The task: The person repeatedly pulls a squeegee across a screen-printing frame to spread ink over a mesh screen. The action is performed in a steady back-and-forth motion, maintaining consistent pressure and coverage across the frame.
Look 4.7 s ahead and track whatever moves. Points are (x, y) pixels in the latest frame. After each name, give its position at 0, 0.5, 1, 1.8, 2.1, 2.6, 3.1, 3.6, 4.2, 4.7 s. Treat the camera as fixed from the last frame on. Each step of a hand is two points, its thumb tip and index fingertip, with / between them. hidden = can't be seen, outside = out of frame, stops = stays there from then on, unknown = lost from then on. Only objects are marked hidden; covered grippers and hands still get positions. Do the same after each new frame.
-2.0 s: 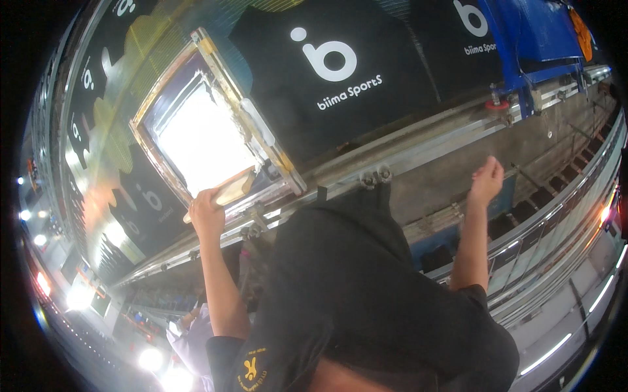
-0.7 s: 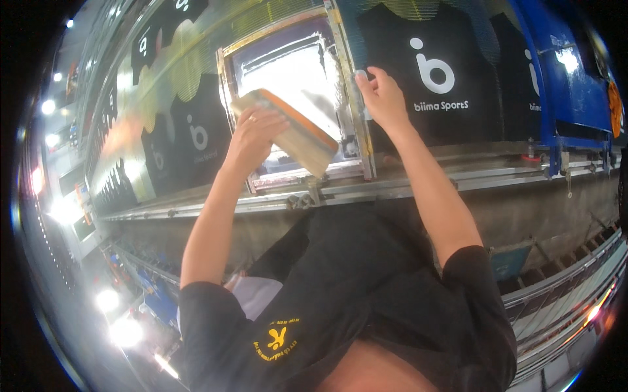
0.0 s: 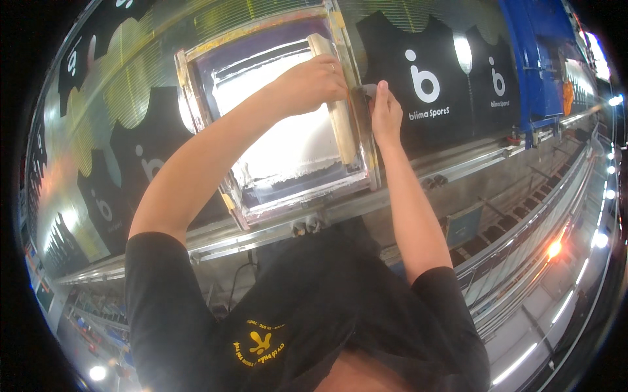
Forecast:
wooden squeegee with orange blade: (333, 100) (341, 96) (265, 151) (269, 63) (271, 75) (296, 169) (268, 72) (298, 164) (271, 87) (283, 117)
left hand: (322, 92)/(339, 98) (332, 86)/(335, 93) (248, 151)/(267, 141) (248, 82)/(229, 84) (256, 92)/(238, 91) (274, 185)/(264, 173) (253, 89)/(237, 89) (271, 182)/(265, 170) (253, 104)/(240, 105) (262, 134)/(251, 130)
right hand: (383, 82)/(370, 102) (379, 84)/(371, 100) (367, 82)/(364, 89) (306, 60)/(321, 35) (301, 76)/(305, 66) (329, 169)/(325, 156) (298, 71)/(305, 61) (332, 161)/(332, 154) (303, 85)/(309, 75) (322, 115)/(317, 103)

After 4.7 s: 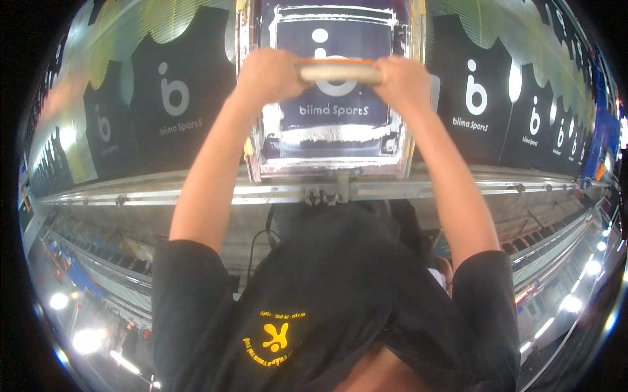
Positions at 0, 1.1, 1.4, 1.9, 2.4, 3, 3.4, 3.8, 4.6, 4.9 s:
wooden squeegee with orange blade: (335, 72) (336, 11) (331, 89) (276, 151) (174, 155) (167, 46) (171, 58) (183, 152) (173, 68) (184, 147)
screen-printing frame with logo stencil: (332, 75) (335, 73) (333, 73) (262, 74) (162, 98) (158, 110) stops
left hand: (306, 82)/(294, 75) (328, 17)/(325, 13) (324, 95)/(327, 89) (267, 159)/(274, 140) (166, 164)/(171, 148) (152, 65)/(146, 63) (158, 75)/(149, 67) (167, 163)/(163, 151) (158, 82)/(151, 78) (166, 159)/(163, 144)
right hand: (376, 85)/(376, 70) (429, 72)/(425, 77) (438, 63)/(434, 67) (395, 47)/(395, 45) (243, 65)/(259, 56) (210, 54)/(237, 29) (190, 60)/(200, 45) (210, 156)/(201, 145) (189, 70)/(201, 57) (213, 149)/(206, 139)

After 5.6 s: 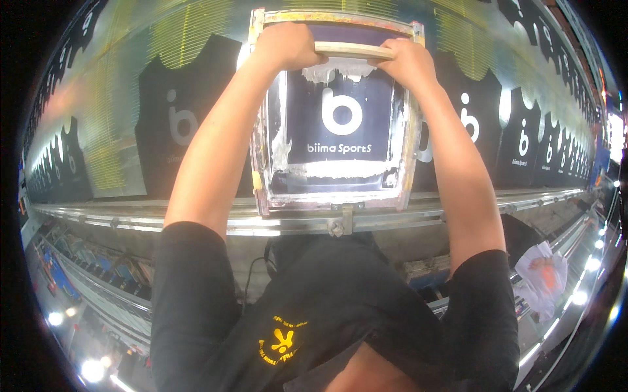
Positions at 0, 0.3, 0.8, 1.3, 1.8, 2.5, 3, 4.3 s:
wooden squeegee with orange blade: (345, 50) (342, 92) (343, 172) (343, 58) (336, 161) (213, 182) (190, 87) (193, 168)
screen-printing frame with logo stencil: (337, 115) (337, 115) (337, 115) (337, 109) (336, 109) (206, 118) (191, 117) (191, 117)
left hand: (323, 60)/(298, 56) (322, 102)/(304, 90) (319, 174)/(329, 163) (327, 67)/(323, 60) (312, 165)/(324, 153) (198, 192)/(206, 169) (176, 99)/(184, 86) (175, 177)/(173, 170)
right hand: (371, 61)/(383, 54) (367, 102)/(381, 95) (402, 150)/(409, 139) (427, 106)/(423, 109) (438, 96)/(435, 94) (290, 96)/(297, 88) (267, 98)/(282, 92) (215, 172)/(220, 164)

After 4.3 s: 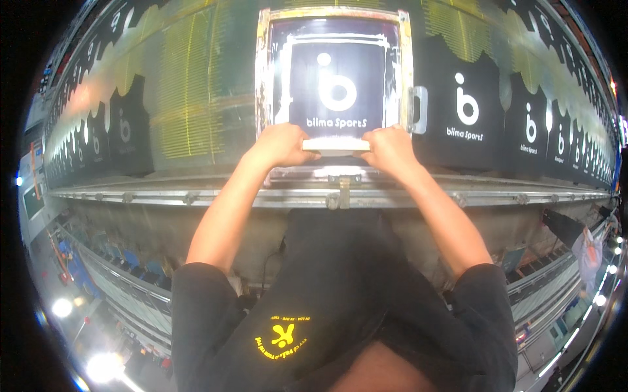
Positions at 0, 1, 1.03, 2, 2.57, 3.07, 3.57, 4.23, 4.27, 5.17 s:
wooden squeegee with orange blade: (336, 145) (335, 147) (335, 149) (341, 94) (344, 148) (343, 37) (334, 160) (184, 164) (176, 164) (123, 132)
screen-printing frame with logo stencil: (335, 91) (335, 91) (335, 91) (335, 91) (335, 91) (335, 94) (327, 92) (161, 123) (155, 125) (126, 130)
left hand: (310, 153)/(303, 146) (305, 154)/(310, 138) (303, 154)/(309, 140) (320, 102)/(312, 95) (324, 154)/(331, 143) (333, 47)/(329, 40) (324, 169)/(331, 147) (184, 173)/(185, 156) (174, 172)/(175, 157) (117, 141)/(120, 132)
right hand: (363, 152)/(370, 144) (369, 151)/(365, 141) (368, 151)/(366, 143) (366, 101)/(374, 94) (424, 108)/(430, 104) (424, 90)/(421, 93) (432, 73)/(430, 73) (226, 71)/(245, 60) (210, 76)/(227, 64) (161, 111)/(170, 104)

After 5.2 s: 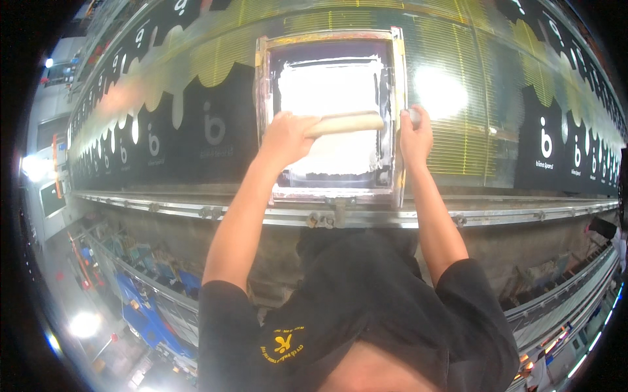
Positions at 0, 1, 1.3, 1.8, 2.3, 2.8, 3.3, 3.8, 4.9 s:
wooden squeegee with orange blade: (331, 124) (334, 90) (332, 166) (331, 88) (336, 103) (334, 153) (336, 76) (335, 172) (333, 121)
left hand: (312, 135)/(320, 123) (317, 101)/(305, 92) (310, 174)/(305, 161) (313, 101)/(303, 97) (318, 114)/(305, 106) (314, 162)/(309, 155) (318, 86)/(305, 80) (310, 181)/(310, 166) (317, 128)/(323, 119)
right hand: (404, 113)/(414, 107) (356, 98)/(368, 92) (361, 165)/(365, 163) (357, 96)/(368, 91) (360, 108)/(371, 104) (360, 157)/(372, 153) (357, 84)/(371, 77) (358, 174)/(370, 170) (413, 99)/(415, 103)

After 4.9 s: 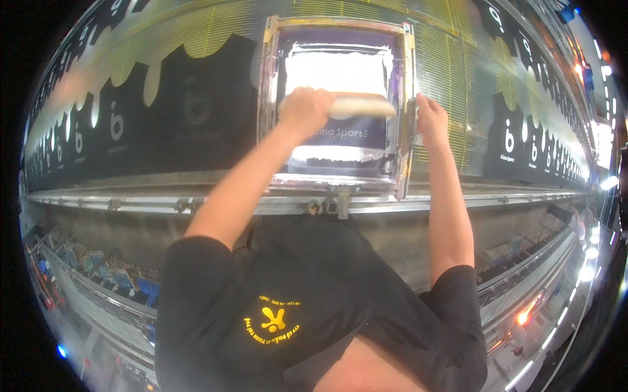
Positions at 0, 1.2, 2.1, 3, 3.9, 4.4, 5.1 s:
wooden squeegee with orange blade: (341, 105) (199, 131) (211, 54) (200, 72) (199, 158) (208, 57) (197, 156)
screen-printing frame with logo stencil: (337, 105) (198, 103) (194, 107) stops
left hand: (323, 110)/(330, 102) (180, 139)/(189, 125) (197, 67)/(188, 62) (187, 86)/(178, 85) (183, 169)/(182, 160) (191, 70)/(182, 69) (181, 164)/(183, 154)
right hand: (418, 95)/(415, 99) (271, 90)/(283, 87) (226, 62)/(241, 54) (217, 75)/(230, 71) (220, 160)/(226, 155) (224, 61)/(237, 56) (210, 160)/(218, 148)

